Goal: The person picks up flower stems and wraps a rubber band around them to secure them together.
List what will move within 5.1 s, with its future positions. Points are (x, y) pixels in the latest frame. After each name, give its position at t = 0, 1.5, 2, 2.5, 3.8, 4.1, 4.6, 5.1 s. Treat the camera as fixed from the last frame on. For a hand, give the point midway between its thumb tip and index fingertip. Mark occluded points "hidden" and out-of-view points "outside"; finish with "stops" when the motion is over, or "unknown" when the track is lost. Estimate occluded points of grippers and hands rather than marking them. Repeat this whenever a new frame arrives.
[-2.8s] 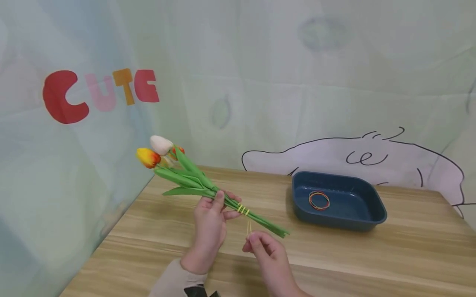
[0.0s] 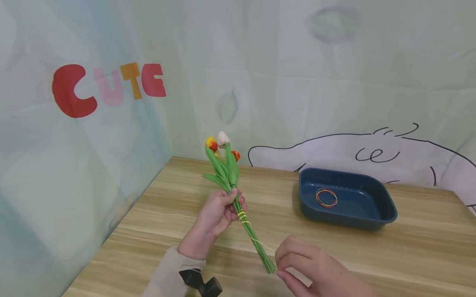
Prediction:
bunch of artificial tulips: (231, 189) (258, 204) (258, 203) (258, 203) (236, 201) (231, 202) (227, 204) (229, 206)
yellow rubber band: (247, 224) (265, 247) (264, 246) (265, 245) (233, 236) (227, 235) stops
left hand: (231, 191) (259, 214) (259, 213) (260, 213) (234, 207) (228, 209) (223, 210) (225, 212)
right hand: (265, 273) (265, 262) (263, 262) (260, 262) (314, 212) stops

